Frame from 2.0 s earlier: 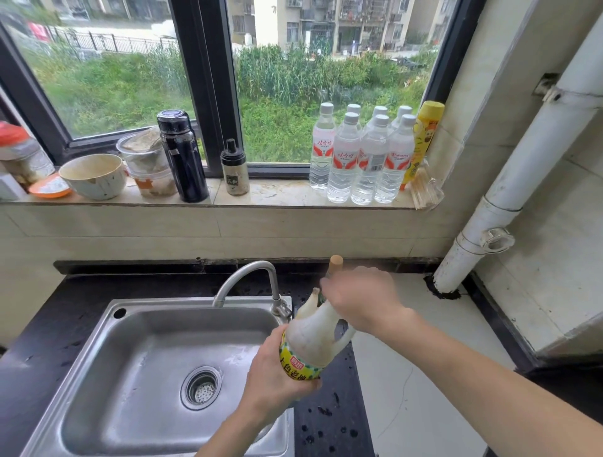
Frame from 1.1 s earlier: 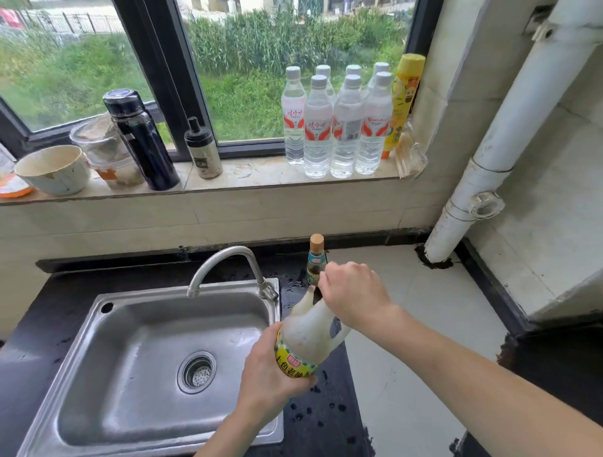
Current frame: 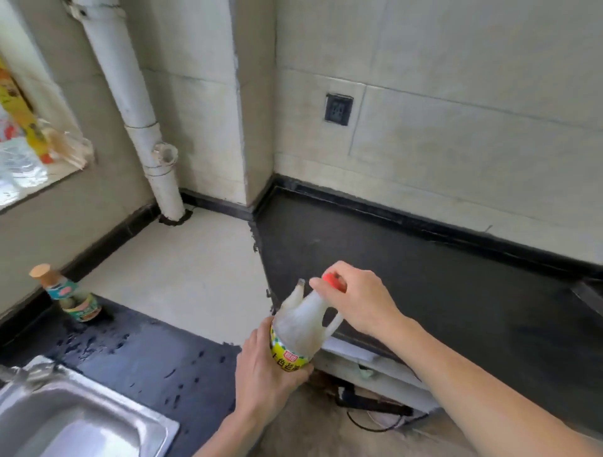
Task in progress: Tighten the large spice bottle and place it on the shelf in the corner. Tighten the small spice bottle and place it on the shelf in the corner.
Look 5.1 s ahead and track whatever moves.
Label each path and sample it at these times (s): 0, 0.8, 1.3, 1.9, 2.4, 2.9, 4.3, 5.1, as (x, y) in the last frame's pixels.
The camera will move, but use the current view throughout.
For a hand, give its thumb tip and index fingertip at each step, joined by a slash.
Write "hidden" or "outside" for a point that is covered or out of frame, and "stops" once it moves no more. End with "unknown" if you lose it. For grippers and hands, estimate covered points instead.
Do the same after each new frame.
large soy sauce jug with red cap and yellow label: (300, 329) outside outside outside outside outside outside hidden
left hand: (316, 367)/(283, 317) outside outside outside outside outside outside outside
right hand: (312, 276)/(323, 287) outside outside outside outside outside outside outside

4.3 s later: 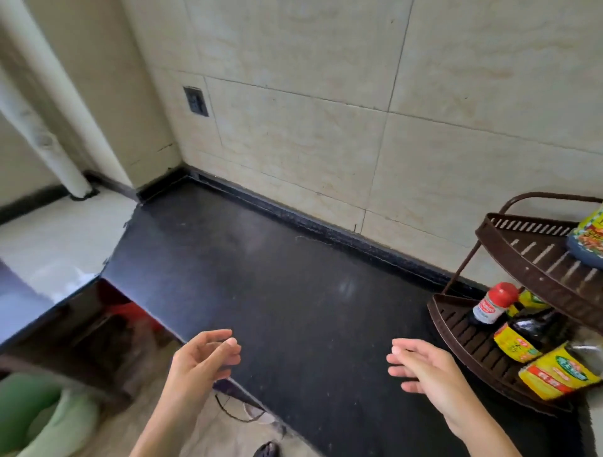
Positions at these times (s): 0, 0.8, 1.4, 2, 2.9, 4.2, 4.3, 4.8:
left hand: (234, 343)/(237, 338) outside outside outside outside outside outside outside
right hand: (395, 351)/(389, 345) (183, 415)/(184, 405) (56, 364)/(60, 357) outside outside outside outside outside

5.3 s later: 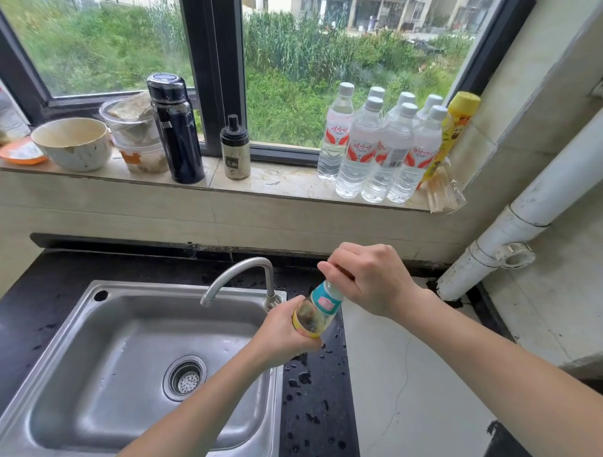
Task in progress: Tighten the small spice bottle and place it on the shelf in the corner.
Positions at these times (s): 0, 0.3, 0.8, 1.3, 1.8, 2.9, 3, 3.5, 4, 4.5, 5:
small glass sauce bottle with tan cap and green label: (318, 309) (318, 314) (327, 321) (328, 322) (328, 335) outside outside hidden hidden hidden hidden
left hand: (322, 345)/(314, 324) (316, 340)/(303, 325) (324, 348)/(314, 331) (330, 347)/(318, 331) (325, 366)/(322, 345) outside outside unknown
right hand: (319, 261)/(339, 273) (339, 256)/(350, 268) (351, 268)/(363, 279) (356, 270)/(366, 280) (359, 282)/(372, 304) outside outside unknown

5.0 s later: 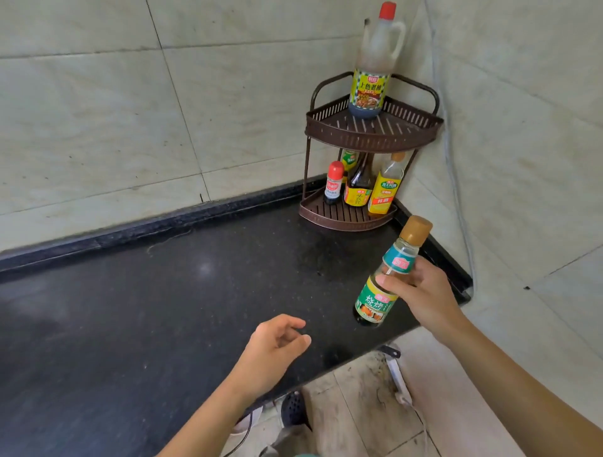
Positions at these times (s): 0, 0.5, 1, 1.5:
small glass sauce bottle with tan cap and green label: (389, 277) (355, 196) (322, 185) (318, 186)
left hand: (307, 336)/(308, 326) (302, 298)/(301, 295) (317, 295)/(313, 294) (319, 295)/(315, 294)
right hand: (377, 279)/(386, 261) (346, 209)/(353, 192) (315, 192)/(321, 181) (315, 203)/(320, 192)

